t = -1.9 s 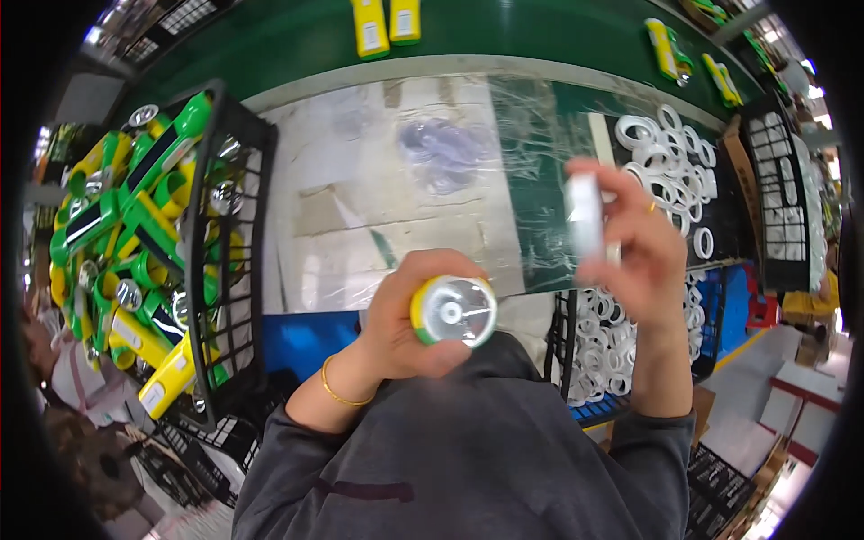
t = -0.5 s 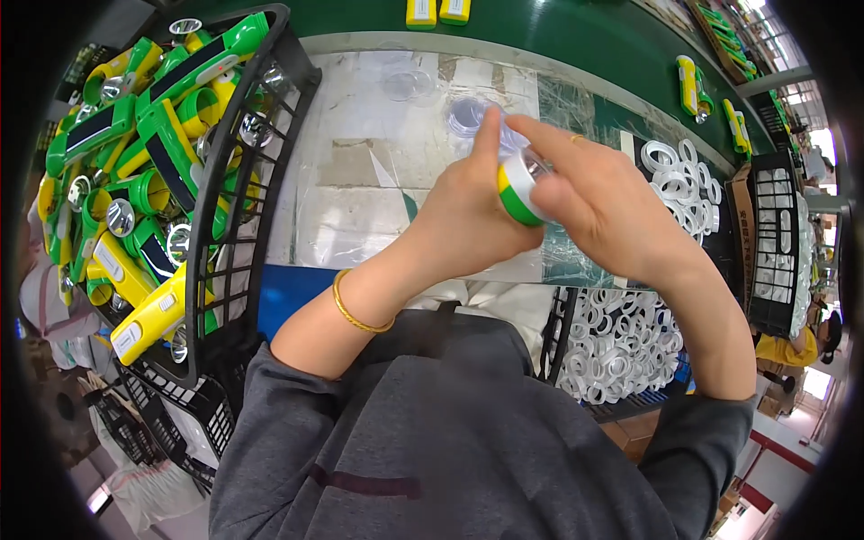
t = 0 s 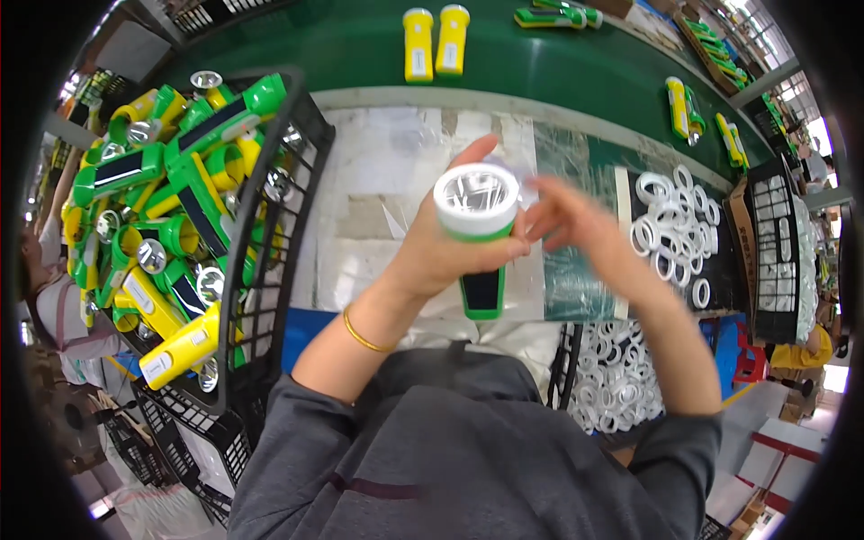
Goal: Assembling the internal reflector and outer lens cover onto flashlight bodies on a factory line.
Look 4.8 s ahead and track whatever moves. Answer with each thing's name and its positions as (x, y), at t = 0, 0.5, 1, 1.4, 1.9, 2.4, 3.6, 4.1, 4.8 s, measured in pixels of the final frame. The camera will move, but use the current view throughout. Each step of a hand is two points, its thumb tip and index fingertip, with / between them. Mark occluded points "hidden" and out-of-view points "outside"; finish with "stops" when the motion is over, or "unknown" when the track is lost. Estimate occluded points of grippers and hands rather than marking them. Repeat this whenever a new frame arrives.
yellow and green flashlight: (481, 246) (465, 164) (535, 64) stops
white plastic ring: (477, 196) (422, 134) (530, 28) stops
yellow and green flashlight: (184, 347) (184, 347) (203, 336) (286, 405) (495, 353) (475, 335) (446, 345) (463, 317) (485, 345)
clear lens disc: hidden hidden hidden hidden hidden hidden hidden (591, 185) (503, 343)
left hand: (522, 256)/(499, 150) (465, 223)/(404, 135) (193, 366)/(173, 321) (297, 434)/(261, 372) (511, 407)/(517, 314) (495, 379)/(500, 288) (471, 375)/(473, 309) (498, 353)/(477, 271) (515, 378)/(517, 309)
right hand: (551, 229)/(526, 188) (495, 213)/(506, 174) (472, 125)/(472, 90) (402, 473)/(364, 377) (543, 293)/(502, 272) (513, 363)/(512, 344) (537, 286)/(533, 260) (578, 191)/(581, 188) (513, 326)/(521, 301)

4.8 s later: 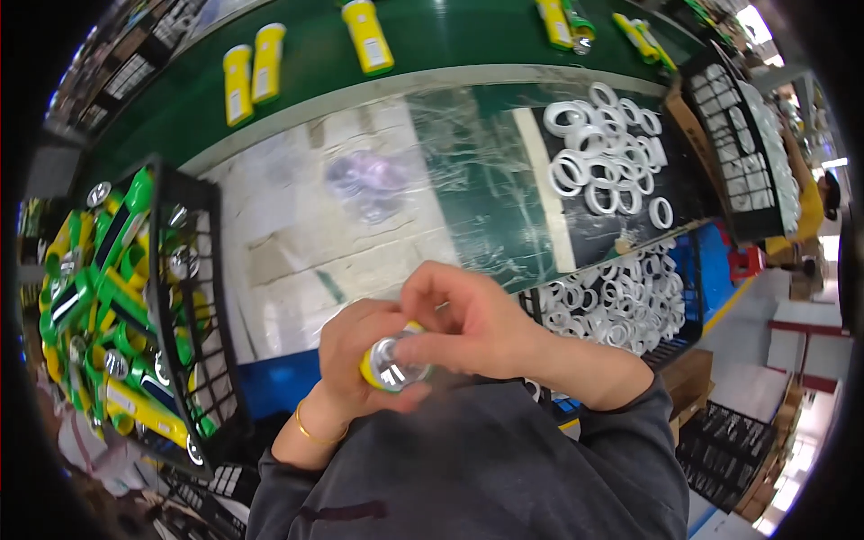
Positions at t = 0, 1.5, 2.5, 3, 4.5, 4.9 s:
yellow and green flashlight: (389, 362) (377, 357) (324, 288) (332, 274) (352, 253) (377, 251)
white plastic ring: (563, 117) (334, 374) (301, 289) (313, 271) hidden (327, 277)
left hand: (438, 385)/(403, 320) (430, 399)/(374, 296) (378, 256)/(292, 183) (381, 241)/(305, 163) (412, 263)/(395, 242) (416, 258)/(395, 238)
right hand: (416, 333)/(418, 303) (420, 397)/(363, 333) (353, 287)/(392, 209) (361, 221)/(384, 206) (372, 228)/(394, 186) (380, 201)/(379, 177)

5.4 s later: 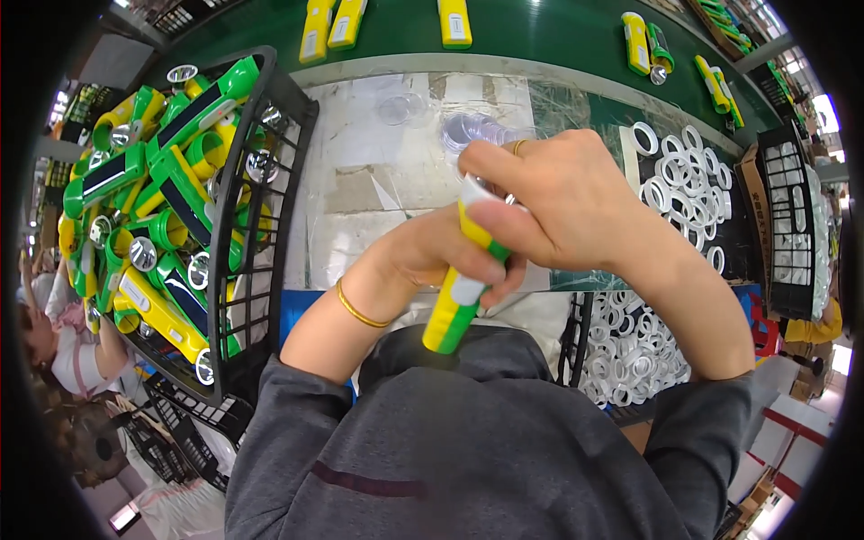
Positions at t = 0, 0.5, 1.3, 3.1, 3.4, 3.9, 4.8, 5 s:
yellow and green flashlight: (467, 267) (484, 240) (503, 210) (534, 234) (493, 269) (485, 230) (464, 181) (488, 75)
white plastic ring: (483, 192) (549, 396) (519, 172) (571, 224) (547, 218) (532, 199) (450, 99) (449, 27)
left hand: (487, 283)/(513, 262) (548, 294)/(552, 256) (518, 237)/(520, 198) (551, 271)/(554, 242) (541, 263)/(550, 225) (518, 228)/(527, 195) (492, 138)/(482, 128) (434, 184)/(354, 128)
right hand: (478, 219)/(477, 166) (511, 324)/(517, 275) (494, 188)/(523, 157) (551, 269)/(572, 193) (530, 207)/(548, 166) (531, 201)/(525, 156) (487, 251)/(470, 220) (513, 112)/(520, 125)

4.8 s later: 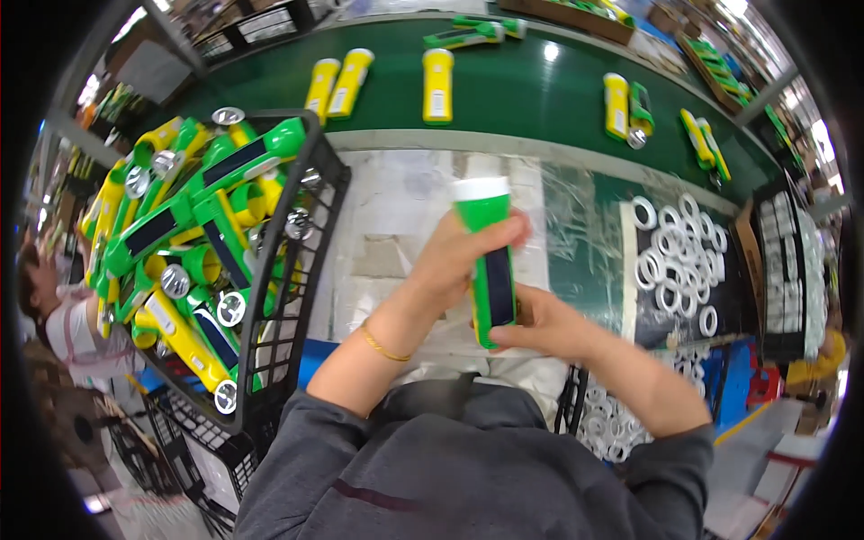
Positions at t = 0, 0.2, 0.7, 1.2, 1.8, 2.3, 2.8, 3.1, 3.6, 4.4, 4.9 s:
yellow and green flashlight: (489, 263) (506, 161) (548, 109) stops
white plastic ring: (481, 189) (464, 112) (517, 72) stops
yellow and green flashlight: (182, 337) (182, 337) (184, 341) (468, 381) (503, 375) (482, 377) (478, 391) (472, 391) (503, 371) (483, 381) (477, 377)
clear lens disc: hidden hidden hidden hidden hidden hidden hidden hidden (521, 364) (492, 381) (486, 374)
white plastic ring: (643, 213) (643, 213) (643, 213) (643, 213) (643, 213) (643, 213) (643, 213) (643, 213) (643, 213) (649, 213) (578, 257)
left hand: (513, 225)/(504, 212) (463, 263)/(396, 205) (186, 329)/(152, 320) (471, 401)/(479, 362) (508, 421)/(520, 338) (505, 415)/(509, 330) (503, 419)/(517, 364) (493, 418)/(500, 361) (539, 400)/(520, 332) (506, 415)/(501, 346) (504, 412)/(498, 344)
right hand: (502, 320)/(488, 291) (531, 193)/(536, 204) (506, 184)/(507, 146) (532, 316)/(506, 275) (566, 329)/(552, 278) (518, 396)/(517, 385) (518, 406)/(510, 382) (562, 225)/(567, 208) (534, 343)/(536, 329) (633, 220)/(647, 190) (590, 268)/(570, 234)

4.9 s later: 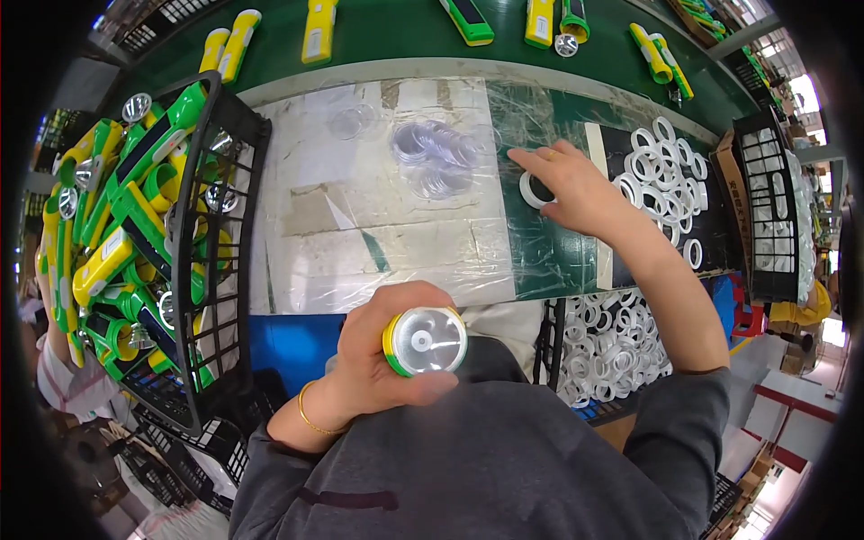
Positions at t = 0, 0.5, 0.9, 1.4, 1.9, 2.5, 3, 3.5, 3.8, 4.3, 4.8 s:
yellow and green flashlight: (421, 343) (464, 348) (452, 306) (458, 268) (450, 222) (431, 246) (459, 180) (424, 199) (429, 184) (425, 183) (452, 176)
white plastic ring: (537, 188) (444, 373) (441, 332) (454, 241) (449, 215) (470, 202) hidden hidden hidden (493, 166) hidden
left hand: (457, 384)/(440, 302) (485, 401)/(471, 289) (480, 317)/(403, 208) (481, 276)/(469, 173) (468, 251)/(378, 133) (454, 249)/(432, 222) (491, 201)/(475, 179) (457, 199)/(430, 180) (455, 185)/(447, 165) (450, 189)/(439, 165) (463, 204)/(448, 174)
right hand: (553, 199)/(525, 163) (495, 392)/(440, 360) (459, 386)/(486, 264) (459, 202)/(450, 192) (500, 175)/(446, 175) (474, 202)/(460, 180) (459, 140)/(478, 148) (458, 154)/(467, 139) (450, 142)/(480, 131) (452, 148)/(489, 145) (439, 123)/(472, 141)

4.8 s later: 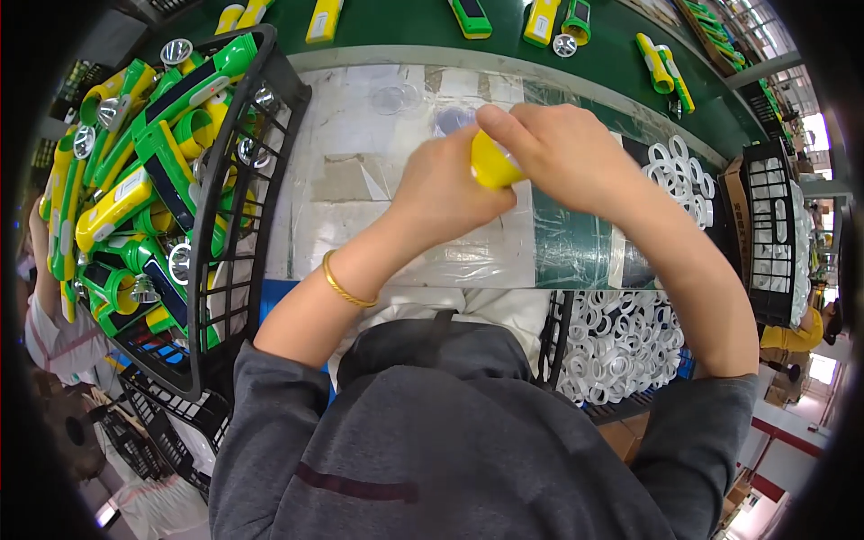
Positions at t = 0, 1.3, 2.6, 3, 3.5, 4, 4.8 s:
yellow and green flashlight: (475, 167) (439, 10) stops
yellow and green flashlight: (115, 207) (92, 208) (467, 355) (448, 310) (442, 319) (445, 320) (415, 322)
left hand: (501, 187)/(488, 158) (116, 210)/(110, 183) (471, 392)/(466, 288) (474, 377)/(466, 269) (478, 381)/(475, 286) (478, 377)/(475, 285) (441, 350)/(442, 287)
right hand: (494, 108)/(513, 132) (457, 190)/(443, 169) (506, 271)/(489, 251) (474, 344)/(460, 322) (467, 358)/(452, 324) (469, 360)/(450, 326) (536, 148)/(532, 125)

